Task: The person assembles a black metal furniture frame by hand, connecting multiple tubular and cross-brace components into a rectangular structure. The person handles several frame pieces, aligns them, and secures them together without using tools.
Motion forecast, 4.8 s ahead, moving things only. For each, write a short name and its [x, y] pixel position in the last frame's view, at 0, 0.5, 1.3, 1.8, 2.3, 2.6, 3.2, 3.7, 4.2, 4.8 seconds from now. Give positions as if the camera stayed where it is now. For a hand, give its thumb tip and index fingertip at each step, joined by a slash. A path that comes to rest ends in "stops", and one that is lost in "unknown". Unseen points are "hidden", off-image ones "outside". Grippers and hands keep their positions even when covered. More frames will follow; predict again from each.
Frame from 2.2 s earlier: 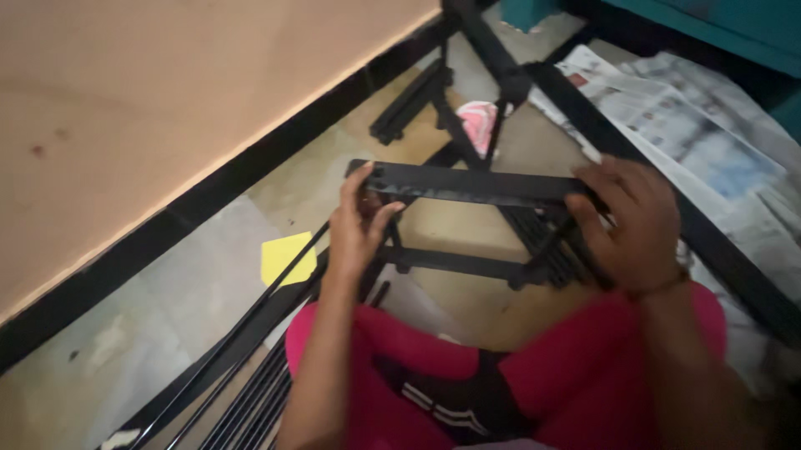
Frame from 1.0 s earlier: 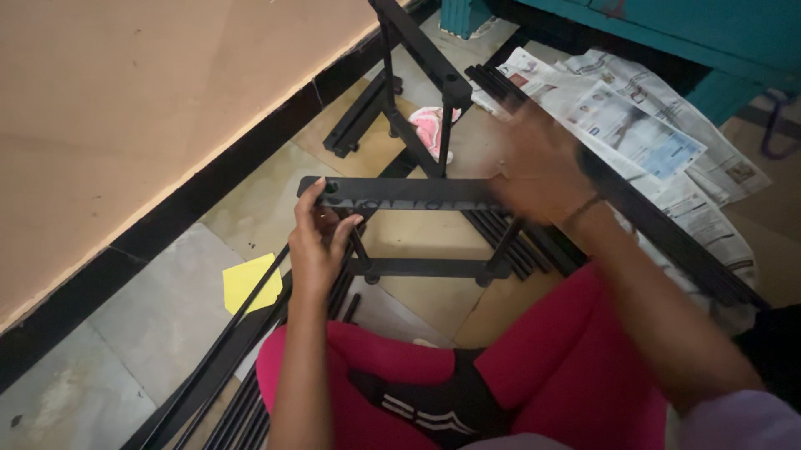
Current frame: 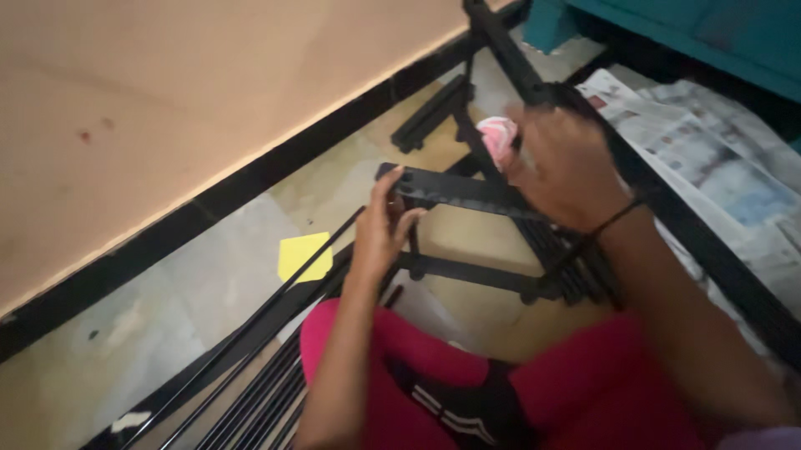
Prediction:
left hand: [424, 212]/[395, 168] [394, 91]/[394, 59] [455, 129]/[445, 90] [462, 140]/[445, 126] [459, 141]/[441, 131] [461, 140]/[443, 131] [464, 137]/[442, 124] [556, 163]/[539, 152] [476, 141]/[456, 127] [455, 133]/[438, 135]
right hand: [503, 155]/[515, 113] [475, 170]/[482, 177] [472, 173]/[481, 179] [490, 164]/[493, 151] [577, 163]/[594, 119] [598, 147]/[630, 95] [614, 126]/[629, 95] [565, 164]/[589, 122] [575, 160]/[601, 112] [564, 159]/[590, 120]

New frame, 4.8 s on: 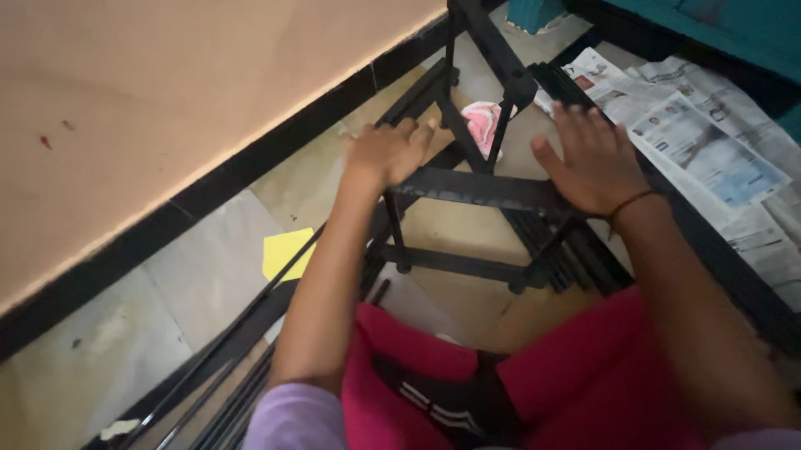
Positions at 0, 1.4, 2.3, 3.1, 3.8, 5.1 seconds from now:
left hand: [428, 128]/[413, 131] [423, 105]/[406, 95] [432, 134]/[414, 139] [451, 155]/[450, 143] [590, 174]/[553, 203] [364, 165]/[390, 176]
right hand: [539, 149]/[565, 108] [539, 151]/[556, 130] [561, 133]/[567, 134] [620, 184]/[565, 194] [611, 204]/[572, 196] [624, 189]/[574, 198]

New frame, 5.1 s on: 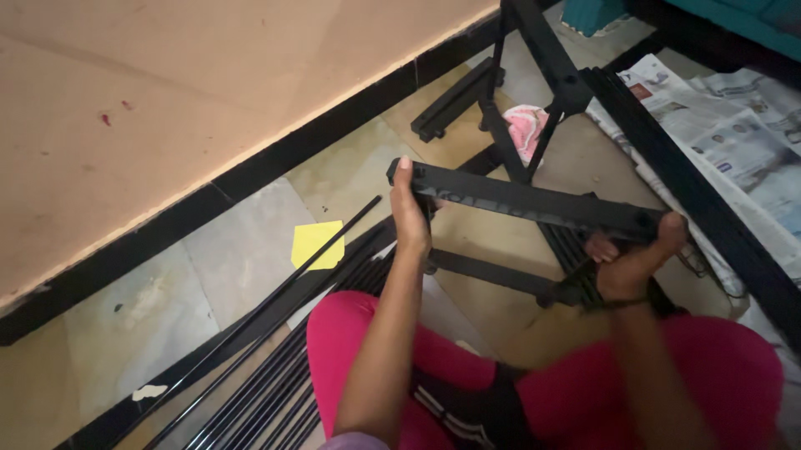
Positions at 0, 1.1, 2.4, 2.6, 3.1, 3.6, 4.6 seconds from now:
black rectangular rack side frame: [513, 231] [518, 231] [528, 227] [514, 221] [499, 212] [498, 215] [524, 225]
left hand: [401, 164]/[426, 176] [430, 216]/[429, 207] [435, 249]/[431, 242] [429, 246]/[430, 252] [424, 241]/[425, 254] [409, 240]/[429, 250] [434, 249]/[438, 254]
right hand: [682, 220]/[622, 221] [664, 236]/[595, 234] [576, 265]/[580, 252] [572, 267]/[576, 250] [569, 268]/[567, 256] [570, 267]/[567, 261] [587, 267]/[572, 269]

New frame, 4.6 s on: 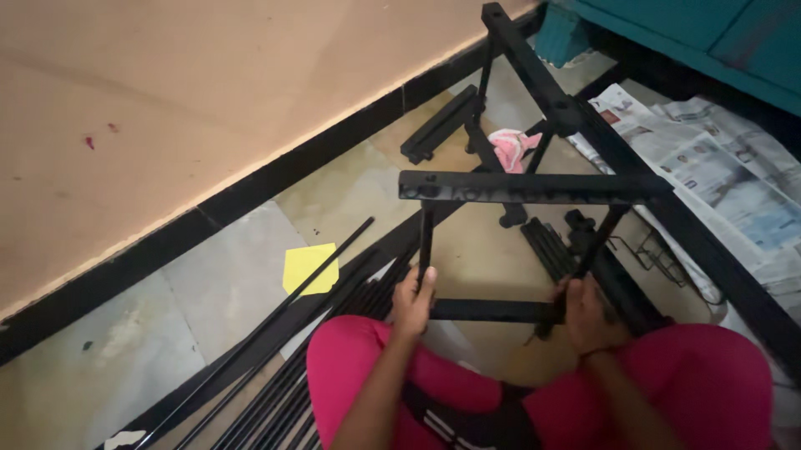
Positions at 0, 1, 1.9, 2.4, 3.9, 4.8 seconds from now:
black rectangular rack side frame: [516, 244] [510, 245] [504, 250] [504, 243] [500, 247] [500, 283]
left hand: [432, 270]/[435, 276] [430, 266]/[432, 281] [427, 268]/[431, 265] [410, 263]/[431, 285] [415, 266]/[430, 289] [408, 267]/[410, 281]
right hand: [576, 282]/[562, 285] [572, 280]/[557, 288] [568, 280]/[554, 289] [573, 280]/[558, 284] [576, 281]/[557, 288] [526, 321]/[522, 309]

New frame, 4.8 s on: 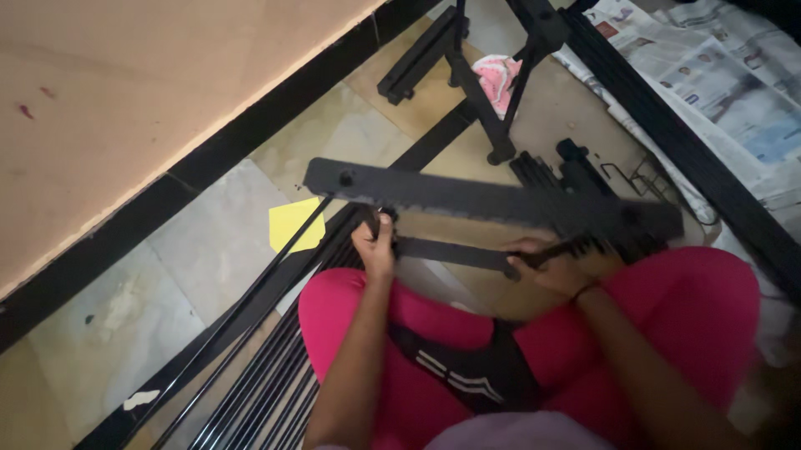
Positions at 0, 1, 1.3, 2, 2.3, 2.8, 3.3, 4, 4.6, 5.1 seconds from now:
black rectangular rack side frame: [482, 225] [413, 253] [405, 188] [321, 146] [318, 150] [303, 154] [314, 155] [318, 153] [322, 151] [324, 148]
black rectangular rack side frame: [503, 60] [503, 60] [503, 60] [503, 60] [485, 21] [488, 51] [545, 119] [552, 123] [493, 129] [458, 106]
left hand: [385, 218]/[389, 232] [389, 173]/[394, 175] [394, 242]/[402, 220] [348, 206]/[357, 217] [333, 218]/[347, 227] [320, 214]/[337, 225] [329, 217]/[341, 227] [333, 215]/[349, 225] [334, 211]/[350, 225] [339, 210]/[356, 220]
right hand: [511, 261]/[507, 250] [486, 308]/[465, 282] [455, 273]/[450, 250] [473, 197]/[492, 161] [480, 150]/[509, 117] [476, 161]/[487, 156] [496, 221]/[505, 199] [497, 226]/[509, 210] [463, 240]/[470, 223] [421, 229]/[426, 224]

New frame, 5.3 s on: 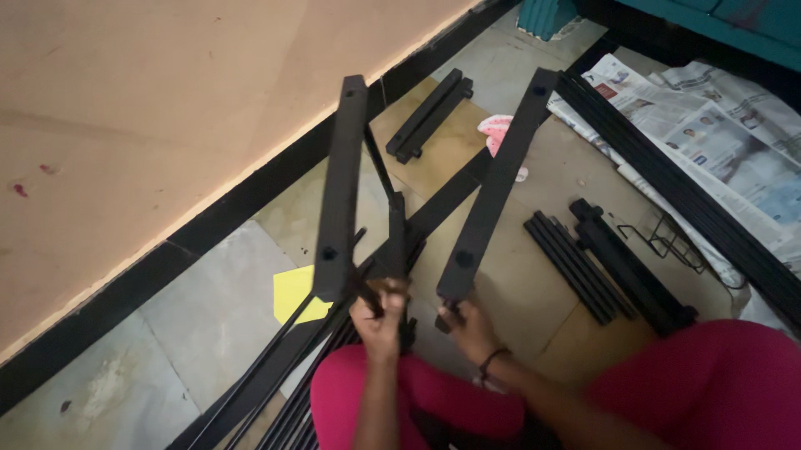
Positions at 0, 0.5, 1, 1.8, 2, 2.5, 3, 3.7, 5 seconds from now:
black rectangular rack side frame: [363, 222] [392, 219] [389, 212] [349, 229] [351, 228] [365, 230] [359, 225] [351, 237] [366, 234]
black rectangular rack side frame: [494, 198] [453, 213] [454, 210] [475, 231] [486, 243] [712, 223] [699, 249] [600, 198] [540, 189]
left hand: [395, 297]/[385, 306] [436, 299]/[429, 298] [435, 299]/[419, 289] [391, 288]/[366, 297] [394, 287]/[370, 293] [389, 290]/[381, 301] [386, 290]/[380, 301] [360, 296]/[372, 315] [375, 299]/[388, 317]
right hand: [440, 309]/[448, 309] [425, 334]/[425, 303] [476, 205]/[485, 174] [569, 230]/[573, 225] [600, 244]/[594, 237] [597, 229]/[579, 264] [555, 269]/[554, 302] [648, 244]/[610, 268] [520, 278]/[523, 274]

